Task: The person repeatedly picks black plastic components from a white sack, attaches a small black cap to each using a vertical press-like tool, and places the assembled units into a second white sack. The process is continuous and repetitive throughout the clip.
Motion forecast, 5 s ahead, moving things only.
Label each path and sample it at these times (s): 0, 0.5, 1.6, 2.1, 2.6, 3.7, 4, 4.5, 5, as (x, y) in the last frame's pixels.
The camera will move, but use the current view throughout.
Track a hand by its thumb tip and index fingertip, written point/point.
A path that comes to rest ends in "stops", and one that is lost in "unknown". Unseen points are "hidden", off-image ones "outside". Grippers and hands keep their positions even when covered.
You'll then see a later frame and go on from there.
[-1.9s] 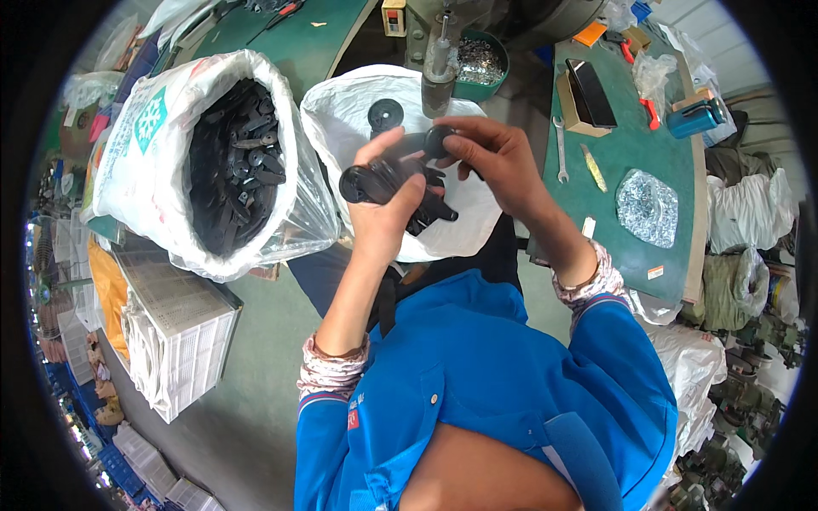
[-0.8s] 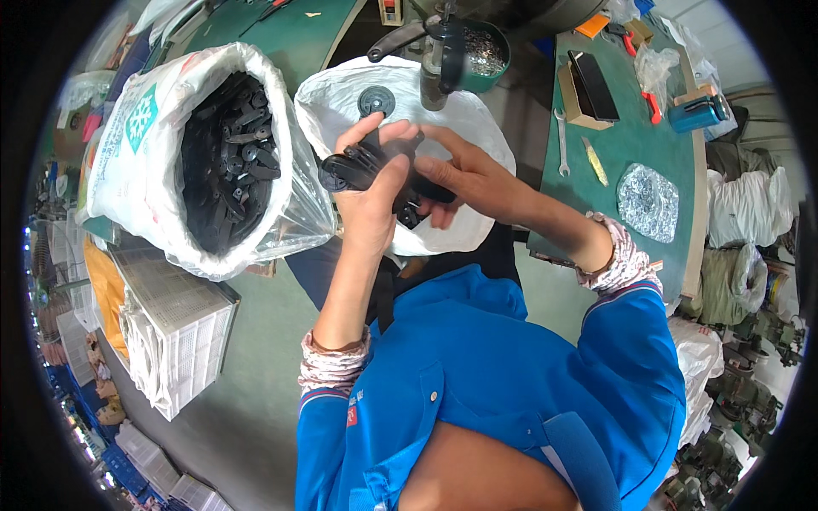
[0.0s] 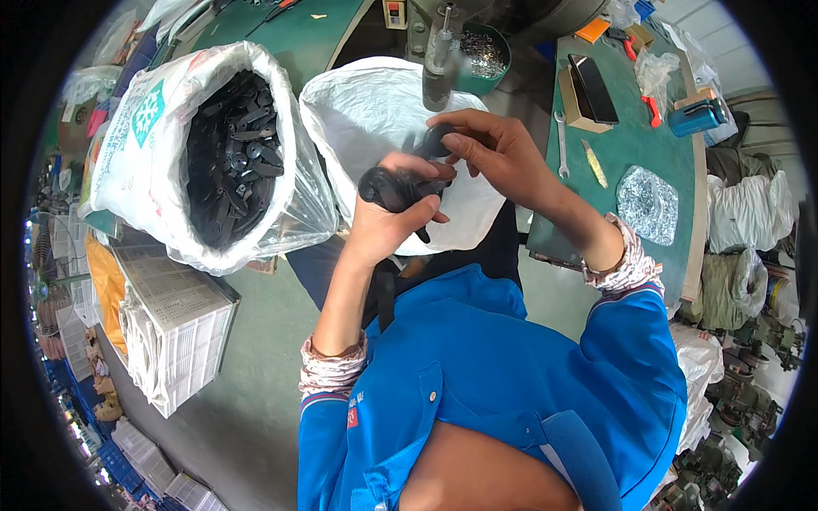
bunch of black plastic parts: (396, 189) (379, 171) (366, 170) (405, 184) (388, 162) hidden hidden hidden hidden
black plastic lever with round head: (436, 141) (474, 37) hidden hidden hidden hidden hidden hidden hidden
black plastic lever with round head: hidden hidden (446, 178) (457, 81) (473, 36) hidden hidden hidden hidden
black plastic lever with round head: hidden hidden hidden hidden hidden (453, 142) (479, 28) hidden hidden
black plastic lever with round head: hidden hidden hidden hidden hidden (470, 225) (454, 205) (425, 193) (434, 191)
left hand: (436, 198)/(431, 170) (368, 146)/(379, 140) (360, 138)/(383, 138) (391, 149)/(425, 146) (365, 134)/(407, 123) (482, 199)/(488, 178) (447, 165)/(461, 151) (415, 158)/(427, 146) (270, 181)/(253, 120)
right hand: (451, 137)/(432, 119) outside/(443, 11) (450, 178)/(436, 170) (478, 75)/(464, 40) (457, 79)/(449, 78) (472, 115)/(451, 96) outside/(448, 2) (455, 184)/(433, 174) (468, 198)/(451, 189)

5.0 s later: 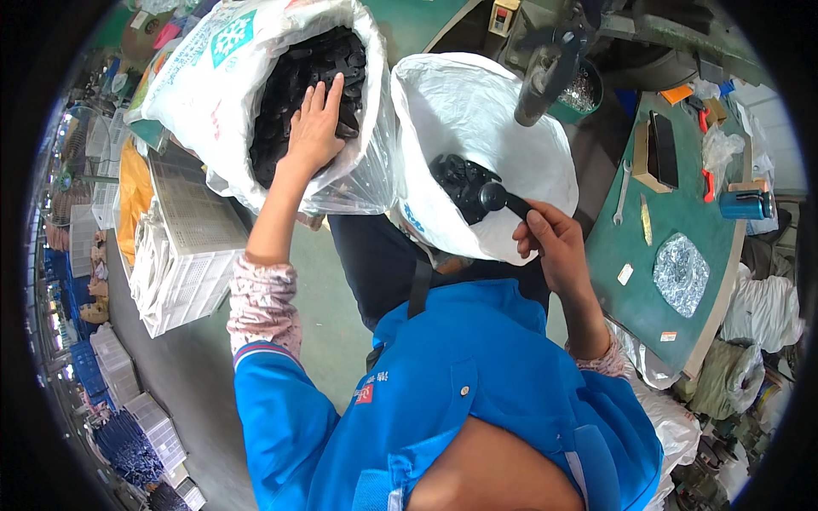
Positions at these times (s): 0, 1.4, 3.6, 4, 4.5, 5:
black plastic lever with round head: (506, 201) (504, 200) (585, 65) (598, 84) (598, 84) hidden
bunch of black plastic parts: hidden (332, 104) (450, 137) (459, 134) (474, 147) (466, 147)
black plastic lever with round head: hidden hidden hidden hidden (507, 180) (592, 78)
left hand: (339, 139)/(341, 75) (330, 113)/(324, 94) (434, 120)/(433, 108) (450, 123)/(454, 113) (458, 130)/(470, 124) (456, 133)/(465, 120)
right hand: (531, 217)/(517, 204) (530, 219)/(514, 205) (571, 90)/(559, 72) (502, 200)/(492, 180) (523, 199)/(520, 175) (589, 26)/(571, 30)

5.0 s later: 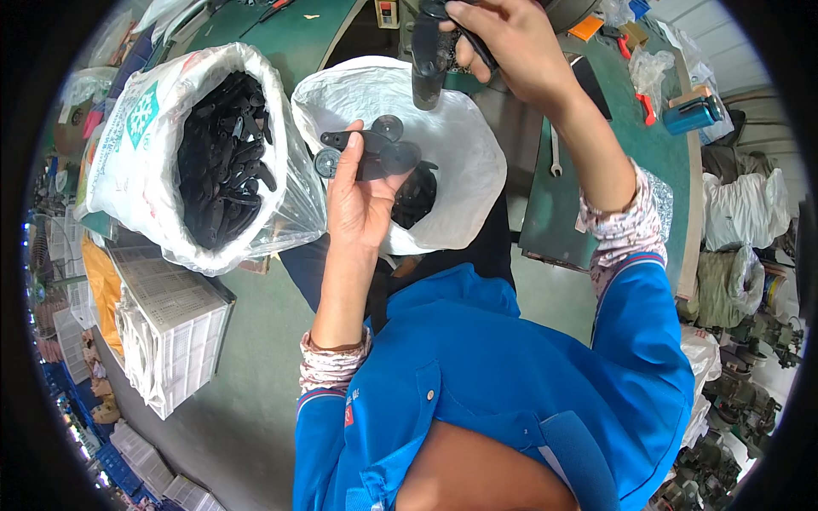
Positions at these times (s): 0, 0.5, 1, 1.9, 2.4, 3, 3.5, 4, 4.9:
bunch of black plastic parts: (371, 151) (383, 162) (362, 159) (363, 158) hidden hidden hidden hidden hidden
black plastic lever with round head: (470, 38) (440, 55) hidden hidden hidden hidden hidden hidden hidden
black plastic lever with round head: hidden (399, 126) (426, 168) (465, 50) (459, 48) hidden hidden hidden hidden
black plastic lever with round head: hidden hidden hidden hidden (392, 172) (427, 163) (478, 28) (467, 53) hidden
left hand: (356, 142)/(364, 125) (399, 150)/(393, 127) (377, 149)/(360, 129) (363, 156)/(354, 131) (419, 167)/(429, 150) (457, 201)/(462, 173) (431, 189)/(438, 163) (423, 184)/(429, 161) (241, 236)/(234, 178)
right hand: outside (427, 135)/(430, 127) (424, 156)/(412, 137) (442, 6)/(430, 12) (480, 98)/(472, 92) (440, 148)/(428, 139) outside (467, 43)/(453, 33) (335, 247)/(338, 235)

